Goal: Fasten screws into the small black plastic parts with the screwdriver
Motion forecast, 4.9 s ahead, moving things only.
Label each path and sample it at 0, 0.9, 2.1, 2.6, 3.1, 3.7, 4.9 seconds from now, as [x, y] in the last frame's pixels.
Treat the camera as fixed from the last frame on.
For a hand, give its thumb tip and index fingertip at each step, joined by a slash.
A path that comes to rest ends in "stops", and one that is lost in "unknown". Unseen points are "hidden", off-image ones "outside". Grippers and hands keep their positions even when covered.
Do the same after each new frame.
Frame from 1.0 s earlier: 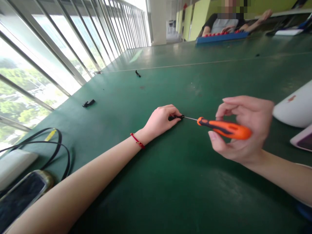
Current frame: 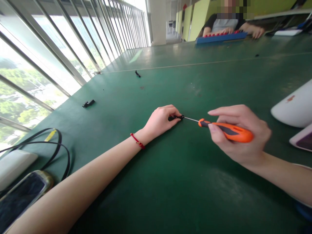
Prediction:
orange and black screwdriver: [222, 129] [220, 131] [225, 135] [227, 131] [224, 121] [228, 131] [228, 133]
right hand: [208, 126]/[211, 116] [206, 133]/[218, 104] [203, 135]/[213, 113] [207, 126]/[209, 118] [209, 128]/[220, 108] [207, 126]/[209, 121] [206, 132]/[210, 118]

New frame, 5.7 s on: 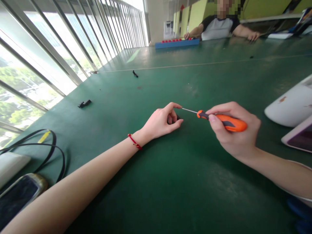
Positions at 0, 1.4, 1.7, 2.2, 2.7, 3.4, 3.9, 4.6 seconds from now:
orange and black screwdriver: [218, 120] [221, 129] [221, 129] [219, 120] [229, 118] [201, 85] [204, 86] [205, 87]
left hand: [181, 121]/[181, 110] [177, 120]/[177, 120] [177, 119]/[177, 119] [176, 120]/[176, 120] [180, 122]/[179, 122] stops
right hand: [208, 118]/[209, 119] [208, 126]/[209, 132] [208, 126]/[208, 131] [208, 128]/[219, 107] [211, 116]/[215, 115] [196, 72]/[197, 71] [197, 70]/[200, 83] [194, 77]/[200, 81]

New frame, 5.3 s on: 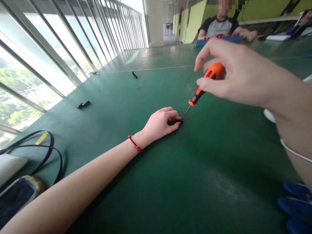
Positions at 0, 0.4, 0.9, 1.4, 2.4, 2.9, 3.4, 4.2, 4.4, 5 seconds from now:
orange and black screwdriver: [203, 86] [200, 86] [203, 90] [199, 87] [204, 90] [206, 92] [202, 88] [211, 85] [213, 84] [189, 115]
right hand: [196, 83]/[197, 75] [194, 84]/[194, 76] [193, 81]/[199, 84] [193, 81]/[197, 84] [195, 84]/[194, 80] [193, 82]/[198, 87] [192, 88]/[194, 80] unknown

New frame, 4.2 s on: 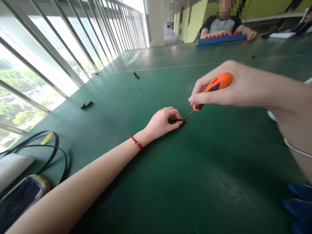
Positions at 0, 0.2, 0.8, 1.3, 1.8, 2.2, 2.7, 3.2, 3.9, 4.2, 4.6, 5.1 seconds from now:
orange and black screwdriver: [214, 86] [216, 85] [191, 116] [190, 116] [191, 117] [191, 117] [191, 117] [193, 118] [198, 112] [198, 113] [196, 115] [195, 116]
small black plastic part: [177, 121] [176, 121] [176, 120] [177, 119] [178, 121] [179, 121] [180, 121] [181, 122] [180, 128] [167, 119] [95, 118] [93, 123]
left hand: [182, 123]/[180, 123] [182, 123]/[180, 123] [181, 122]/[181, 122] [181, 121]/[181, 121] [181, 122]/[181, 122] [181, 122]/[181, 122] [181, 121]/[181, 121] [185, 124]/[182, 121] [183, 130]/[182, 130] [168, 122]/[169, 122] [101, 121]/[96, 120] [87, 121]/[83, 122]

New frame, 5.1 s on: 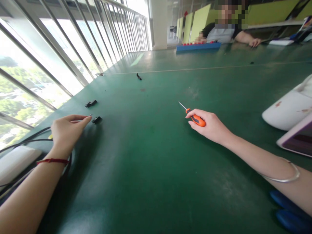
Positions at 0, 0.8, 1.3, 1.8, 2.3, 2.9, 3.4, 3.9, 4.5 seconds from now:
orange and black screwdriver: [193, 116] [192, 117] [200, 112] [226, 121] [223, 129] [223, 129] [222, 129] [222, 126] [220, 123]
small black plastic part: [97, 120] [97, 119] [184, 124] [176, 121] stops
left hand: [92, 118]/[88, 119] [100, 120]/[95, 119] [187, 126]/[187, 126] [179, 123]/[180, 122] stops
right hand: [190, 124]/[187, 121] [190, 124]/[187, 121] [195, 116]/[192, 112] [212, 118]/[215, 120] [208, 127]/[210, 129] [207, 126]/[210, 129] [207, 126]/[210, 130] [207, 122]/[210, 119] [207, 123]/[213, 114]

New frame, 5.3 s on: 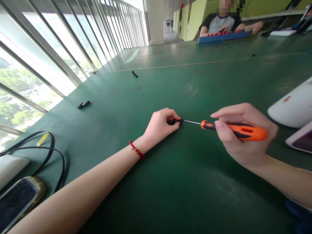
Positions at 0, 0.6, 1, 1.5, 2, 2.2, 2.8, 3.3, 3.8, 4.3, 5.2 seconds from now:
orange and black screwdriver: [230, 129] [229, 117] [228, 117] [228, 131] [229, 129] [226, 119] [228, 130] [228, 122] [229, 122] [231, 135] [233, 132]
right hand: [212, 124]/[214, 120] [215, 125]/[227, 105] [216, 126]/[228, 104] [214, 126]/[222, 110] [214, 123]/[214, 115] [213, 126]/[226, 105] [211, 125]/[212, 120] [211, 125]/[221, 113] [213, 127]/[224, 108] [210, 128]/[218, 111] [213, 125]/[215, 123]

